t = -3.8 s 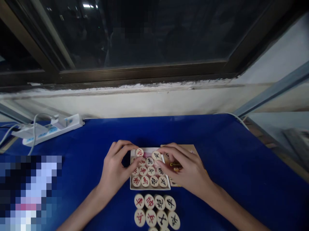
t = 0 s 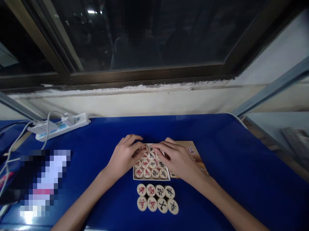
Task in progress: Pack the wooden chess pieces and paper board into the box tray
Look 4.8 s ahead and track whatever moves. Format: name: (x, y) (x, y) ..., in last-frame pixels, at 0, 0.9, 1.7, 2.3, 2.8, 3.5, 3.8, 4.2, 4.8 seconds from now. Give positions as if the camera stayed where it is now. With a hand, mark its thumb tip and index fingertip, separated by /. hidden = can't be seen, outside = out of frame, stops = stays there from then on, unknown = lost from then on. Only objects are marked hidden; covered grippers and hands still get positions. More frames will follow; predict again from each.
round wooden piece, red character: (142, 203) (142, 203) (149, 176) (133, 170) (138, 173) stops
round wooden piece, black character: (173, 206) (173, 206) (159, 176) (171, 172) (168, 173) (164, 174) stops
round wooden piece, red character: hidden hidden (143, 204) (143, 204) (143, 204) (143, 204) (143, 204) (136, 206) (150, 182)
round wooden piece, black character: hidden hidden (172, 209) (172, 209) (172, 209) (172, 209) (172, 209) (182, 211) (161, 183)
left hand: (143, 150)/(146, 149) (142, 216)/(137, 202) (151, 184)/(150, 175) (133, 175)/(131, 169) (137, 176)/(142, 170) (133, 205)/(134, 199) (141, 210)/(137, 196) (133, 212)/(134, 202) (150, 189)/(149, 181)
right hand: (157, 150)/(151, 149) (180, 218)/(180, 207) (164, 184)/(161, 177) (174, 181)/(174, 172) (167, 184)/(159, 171) (181, 215)/(179, 203) (173, 213)/(177, 200) (185, 215)/(184, 206) (164, 190)/(163, 182)

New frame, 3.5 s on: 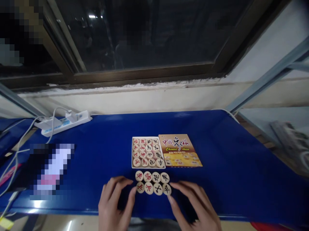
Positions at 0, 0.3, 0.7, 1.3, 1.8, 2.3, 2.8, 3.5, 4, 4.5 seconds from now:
round wooden piece, red character: (140, 187) (140, 187) (134, 187) (146, 166) (144, 160) stops
round wooden piece, black character: (167, 189) (167, 189) (174, 189) (156, 166) (152, 160) stops
left hand: (131, 186)/(132, 182) (139, 191)/(135, 180) (131, 191)/(132, 183) (146, 172)/(145, 164) (139, 162)/(143, 154) (132, 164)/(138, 159) (137, 180)/(135, 172) (134, 177)/(133, 171) unknown
right hand: (174, 193)/(172, 183) (167, 193)/(171, 182) (177, 193)/(176, 185) (159, 172)/(157, 164) (156, 163)/(154, 156) (165, 166)/(160, 160) (169, 182)/(166, 172) unknown

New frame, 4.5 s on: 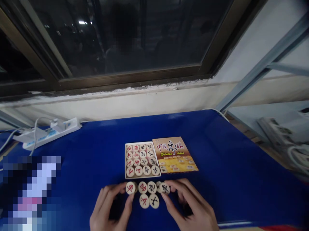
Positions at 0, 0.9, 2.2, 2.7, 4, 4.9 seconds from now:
round wooden piece, red character: (130, 188) hidden (130, 165) stops
round wooden piece, black character: (165, 189) (149, 185) (154, 164) stops
round wooden piece, red character: (135, 187) (135, 187) (135, 187) (135, 187) (136, 185) (137, 163)
round wooden piece, black character: (159, 187) (159, 187) (159, 187) (159, 187) (159, 183) (145, 162)
left hand: (129, 195)/(127, 187) (145, 192)/(145, 183) (127, 171)/(129, 159) (124, 206)/(129, 187) (133, 192)/(135, 182) (127, 166)/(134, 158)
right hand: (170, 193)/(166, 185) (155, 191)/(148, 182) (161, 167)/(155, 162) (167, 196)/(162, 181) (163, 189)/(159, 180) (160, 163)/(152, 157)

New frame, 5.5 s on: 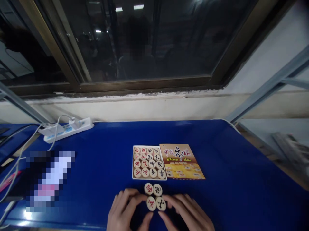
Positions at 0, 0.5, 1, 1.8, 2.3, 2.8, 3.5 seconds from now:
round wooden piece, red character: (151, 203) (150, 190) (151, 184) (148, 187) (138, 155) (138, 155) hidden
round wooden piece, black character: (160, 199) (160, 188) (160, 182) (158, 186) (158, 155) stops
left hand: (148, 209)/(146, 198) (148, 195)/(150, 188) (149, 189)/(150, 183) (155, 196)/(150, 186) (137, 158)/(140, 150) (137, 162)/(141, 152) (134, 164)/(142, 157)

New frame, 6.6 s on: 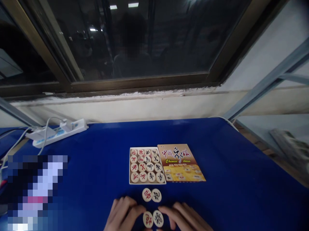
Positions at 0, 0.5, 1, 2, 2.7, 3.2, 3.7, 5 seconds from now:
round wooden piece, red character: hidden hidden (148, 200) (141, 154) (141, 160) stops
round wooden piece, black character: hidden hidden (159, 200) (149, 154) (148, 160) stops

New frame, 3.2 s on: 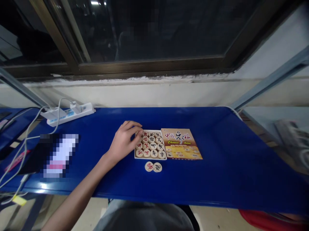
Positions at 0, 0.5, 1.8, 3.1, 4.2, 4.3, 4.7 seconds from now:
round wooden piece, red character: (149, 167) (149, 167) (149, 161) (144, 154) (138, 135) stops
round wooden piece, black character: (157, 167) (157, 167) (158, 163) (158, 162) (159, 134) stops
left hand: (141, 131)/(144, 133) (138, 141)/(142, 143) (148, 162)/(148, 158) (147, 156)/(146, 148) (139, 134)/(143, 133) (139, 134)/(143, 132) (139, 135)/(145, 131)

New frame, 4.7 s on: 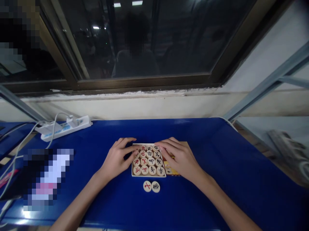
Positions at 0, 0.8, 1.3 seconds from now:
left hand: (136, 151)/(142, 146) (143, 192)/(144, 185) (150, 194)/(142, 190)
right hand: (162, 147)/(154, 145) (159, 195)/(158, 190) (160, 195)/(156, 187)

